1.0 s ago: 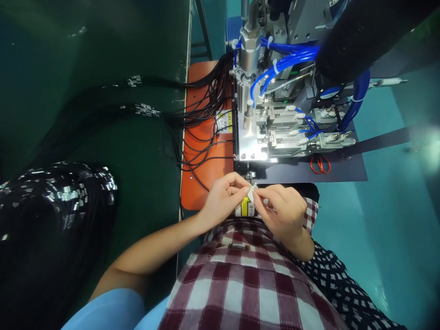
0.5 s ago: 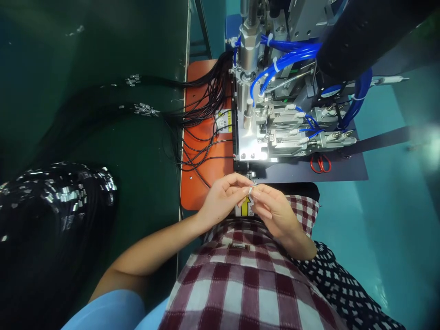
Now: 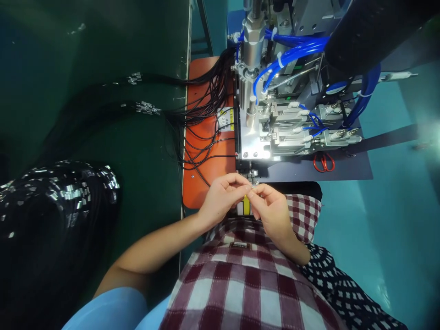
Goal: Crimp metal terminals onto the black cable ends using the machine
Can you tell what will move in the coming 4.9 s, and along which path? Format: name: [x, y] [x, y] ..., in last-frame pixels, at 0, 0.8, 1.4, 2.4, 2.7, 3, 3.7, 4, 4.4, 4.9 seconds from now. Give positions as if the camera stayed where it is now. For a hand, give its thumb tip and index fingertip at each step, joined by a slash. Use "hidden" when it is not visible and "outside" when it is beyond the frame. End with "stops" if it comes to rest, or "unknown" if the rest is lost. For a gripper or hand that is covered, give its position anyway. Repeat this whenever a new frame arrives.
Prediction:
right hand: [246, 191]/[250, 199] [257, 189]/[259, 193] [254, 189]/[257, 192] [254, 188]/[256, 190] [254, 188]/[257, 190] [254, 188]/[256, 190] [253, 187]/[255, 189] stops

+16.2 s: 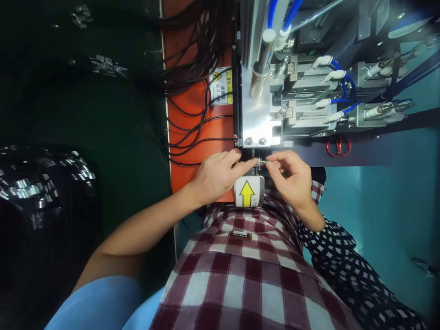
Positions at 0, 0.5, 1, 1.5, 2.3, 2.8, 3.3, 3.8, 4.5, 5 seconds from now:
right hand: [268, 163]/[267, 160] [266, 164]/[265, 164] [265, 168]/[265, 170] [269, 162]/[267, 166] [269, 162]/[267, 165] [266, 161]/[266, 163] [263, 161]/[263, 166] [264, 162]/[261, 166] [263, 162]/[260, 164] [264, 161]/[263, 161]

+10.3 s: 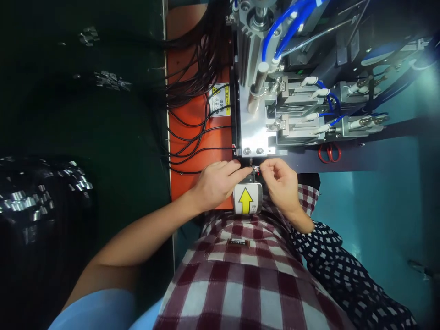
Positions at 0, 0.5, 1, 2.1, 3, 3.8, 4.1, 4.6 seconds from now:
black cable with exposed colored wires: [188, 173] [189, 174] [189, 173] [189, 174] [191, 176] [194, 176] stops

